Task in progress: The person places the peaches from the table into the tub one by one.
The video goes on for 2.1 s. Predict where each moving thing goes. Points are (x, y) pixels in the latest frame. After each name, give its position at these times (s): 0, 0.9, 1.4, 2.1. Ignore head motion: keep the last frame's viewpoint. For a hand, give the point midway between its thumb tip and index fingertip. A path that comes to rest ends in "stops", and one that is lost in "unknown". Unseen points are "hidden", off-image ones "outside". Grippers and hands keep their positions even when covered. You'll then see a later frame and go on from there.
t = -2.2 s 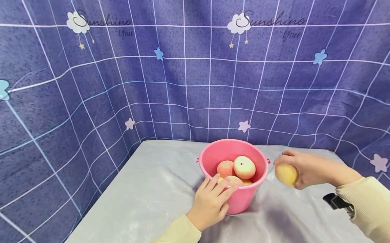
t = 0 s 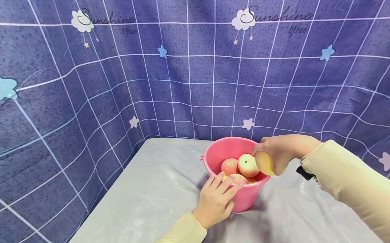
yellow peach: (265, 163) (237, 156) (225, 153) (222, 157)
right hand: (261, 166) (234, 161) (222, 156) (219, 160)

